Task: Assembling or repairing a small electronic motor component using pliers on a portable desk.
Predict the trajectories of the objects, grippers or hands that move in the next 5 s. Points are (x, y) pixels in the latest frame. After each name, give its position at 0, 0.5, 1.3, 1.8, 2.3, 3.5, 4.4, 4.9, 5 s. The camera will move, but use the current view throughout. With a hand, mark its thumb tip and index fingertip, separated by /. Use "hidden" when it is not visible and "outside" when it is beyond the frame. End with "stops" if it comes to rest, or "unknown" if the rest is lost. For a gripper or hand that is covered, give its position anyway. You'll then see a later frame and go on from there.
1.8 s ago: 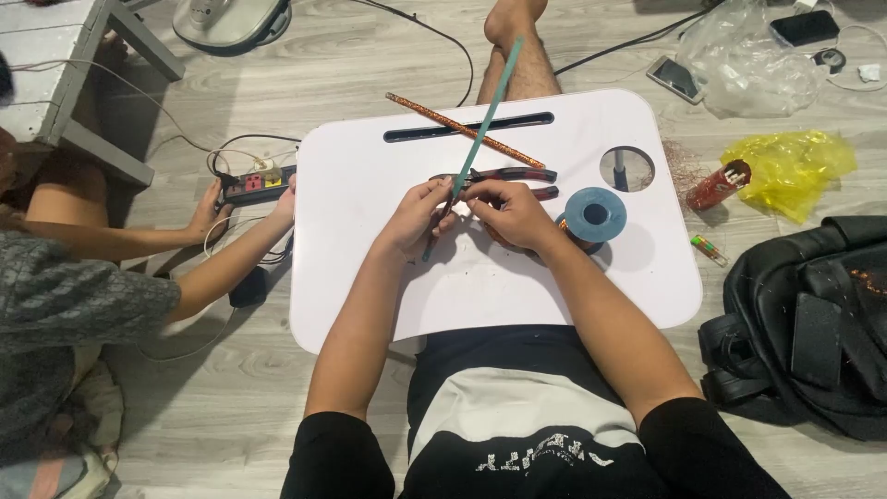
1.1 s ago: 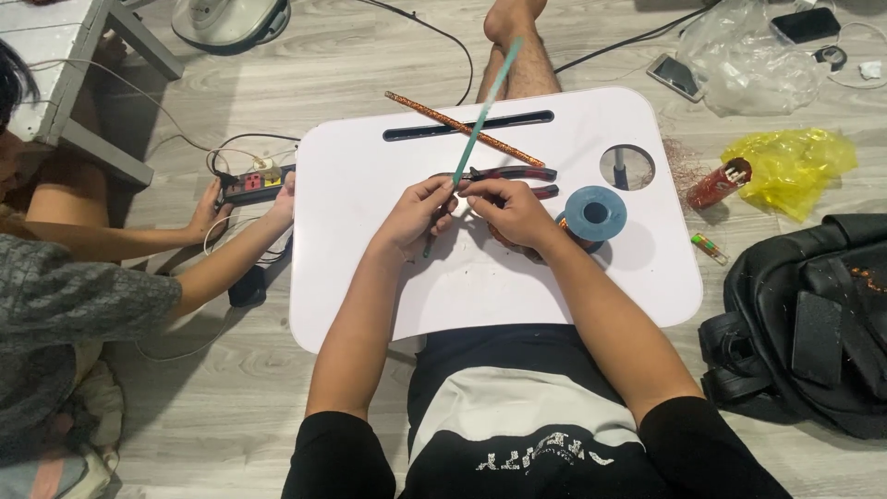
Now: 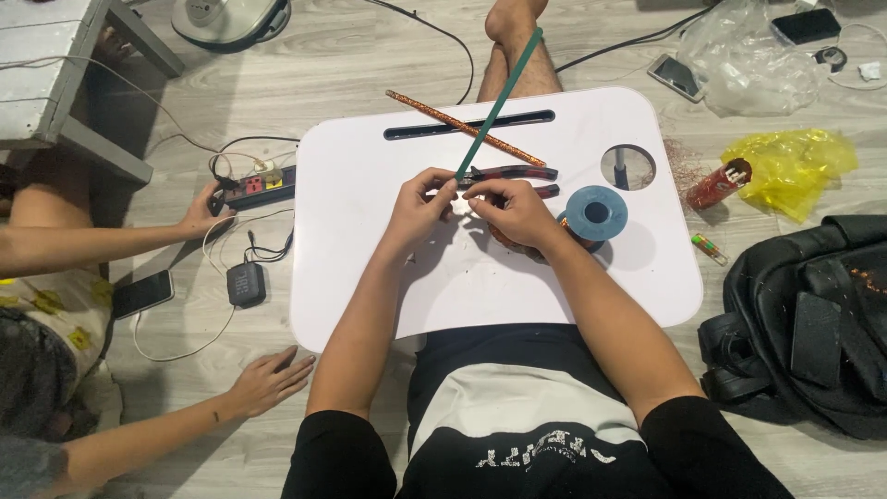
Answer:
green hacksaw blade: (480, 139) (484, 137) (489, 137) (495, 146) (503, 148) (500, 143) (404, 233) (432, 182) (441, 168)
left hand: (456, 182)/(460, 180) (463, 188)/(466, 183) (454, 186)/(466, 183) (465, 194)/(471, 186) (464, 196)/(474, 192) (465, 200)/(469, 195) (396, 275)/(390, 254) (405, 217)/(413, 220) (407, 198)/(424, 214)
right hand: (472, 206)/(467, 197) (473, 205)/(467, 198) (472, 205)/(466, 199) (469, 203)/(468, 199) (472, 195)/(473, 203) (471, 193)/(472, 204) (393, 268)/(392, 272) (411, 225)/(414, 230) (416, 217)/(420, 220)

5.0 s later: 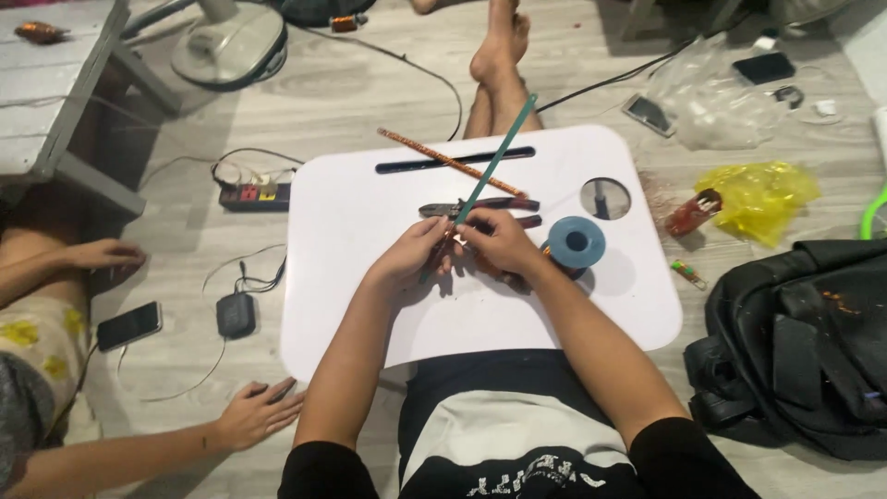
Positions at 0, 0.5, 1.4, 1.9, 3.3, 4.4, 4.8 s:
green hacksaw blade: (480, 187) (498, 176) (501, 187) (506, 186) (512, 186) (506, 180) (505, 181)
left hand: (444, 215)/(458, 231) (475, 218)/(476, 235) (479, 214)/(471, 227) (477, 207)/(483, 218) (482, 218)/(479, 218) (467, 207)/(478, 207) (466, 211)/(477, 209)
right hand: (454, 235)/(457, 238) (477, 221)/(475, 222) (485, 223)/(504, 215) (484, 223)/(507, 218) (487, 226)/(506, 226) stops

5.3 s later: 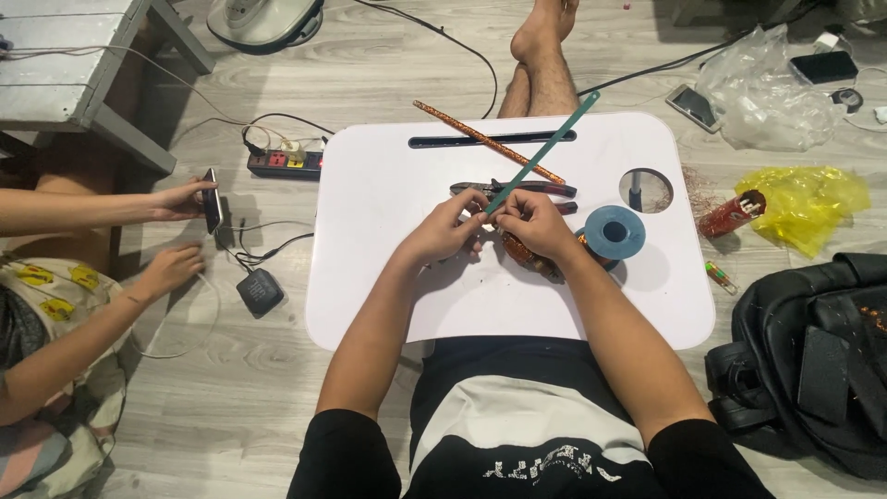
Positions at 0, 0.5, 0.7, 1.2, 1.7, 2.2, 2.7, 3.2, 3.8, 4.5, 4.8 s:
green hacksaw blade: (516, 180) (511, 170) (510, 168) (461, 132) (379, 118) (325, 117) (313, 122) (414, 120) (458, 129) (476, 137) (486, 141)
copper-wound motor armature: (525, 254) (510, 250) (507, 249) (510, 242) (514, 237) (515, 238) (518, 248) stops
left hand: (484, 215)/(492, 209) (475, 202)/(479, 197) (475, 198)/(480, 194) (445, 176)/(450, 170) (390, 167)/(393, 157) (357, 165)/(354, 156) (348, 166)/(345, 159) (420, 167)/(422, 156) (449, 181)/(454, 172) (462, 185)/(464, 169) (465, 188)/(471, 177)
right hand: (495, 221)/(518, 224) (493, 215)/(509, 225) (489, 214)/(505, 222) (487, 229)/(490, 205) (490, 231)/(488, 198) (486, 231)/(488, 197) (498, 210)/(489, 198) (498, 193)/(488, 171) (488, 201)/(484, 206) (484, 201)/(482, 197) (489, 196)/(485, 197)

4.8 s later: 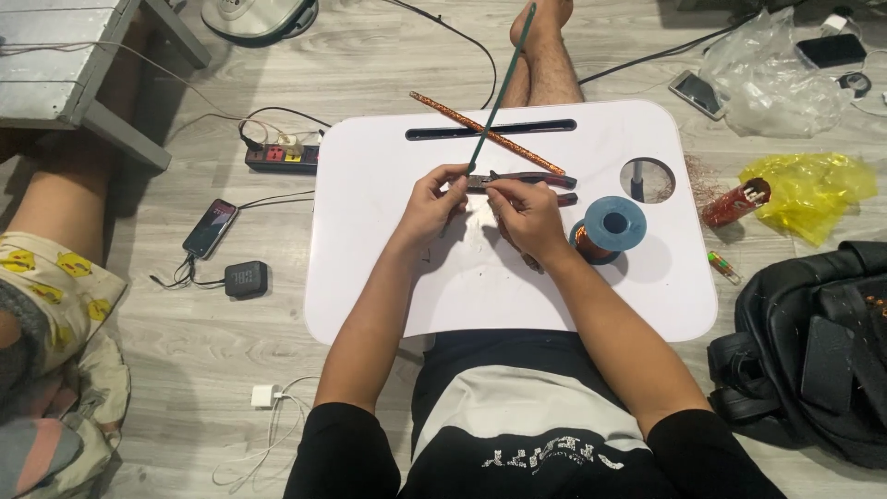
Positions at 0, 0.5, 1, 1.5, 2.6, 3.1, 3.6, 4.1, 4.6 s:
green hacksaw blade: (485, 132) (489, 130) (494, 127) (477, 133) (488, 142) (483, 137) (486, 137) (505, 146) (504, 147)
left hand: (464, 181)/(471, 169) (472, 187)/(479, 182) (470, 185)/(478, 177) (456, 172)/(476, 177) (472, 182)/(484, 182) (463, 180)/(482, 180) (465, 178)/(485, 174) (478, 191)/(484, 188) (472, 184)/(482, 186)

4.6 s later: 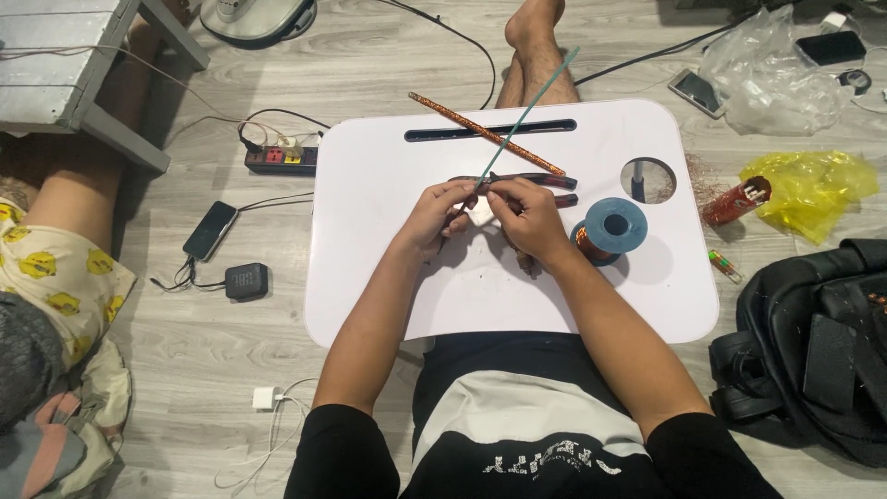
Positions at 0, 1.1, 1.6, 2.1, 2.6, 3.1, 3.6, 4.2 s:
green hacksaw blade: (502, 147) (497, 145) (490, 139) (487, 137) (487, 131) (490, 133) (489, 136) (499, 143)
left hand: (470, 185)/(480, 186) (471, 189)/(472, 192) (466, 182)/(467, 182) (467, 179)/(473, 179) (455, 172)/(470, 179) (472, 179)/(473, 175) (462, 176)/(475, 174) (472, 184)/(481, 175)

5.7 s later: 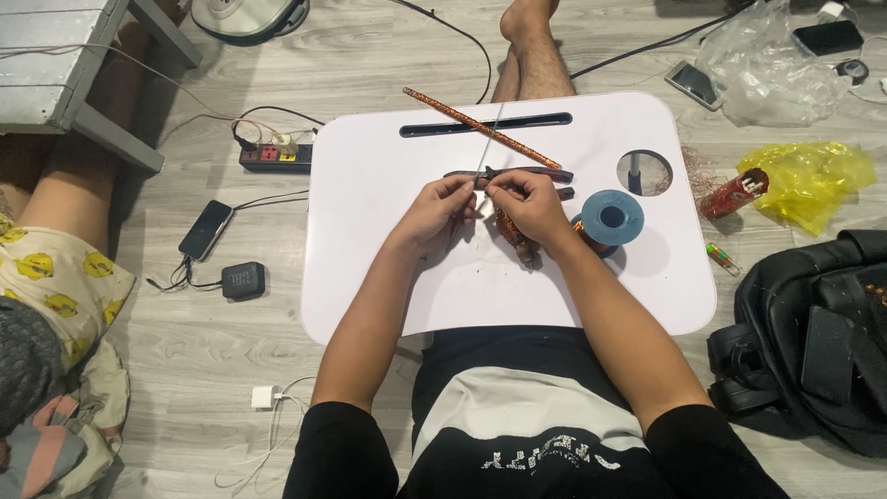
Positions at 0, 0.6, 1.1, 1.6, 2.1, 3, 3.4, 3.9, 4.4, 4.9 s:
left hand: (472, 185)/(485, 184) (465, 177)/(483, 184) (467, 176)/(481, 179) (470, 182)/(482, 178) (471, 185)/(481, 175) (462, 174)/(480, 176) (464, 179)/(465, 183) (454, 169)/(465, 173) (460, 174)/(464, 178) (453, 169)/(465, 171)

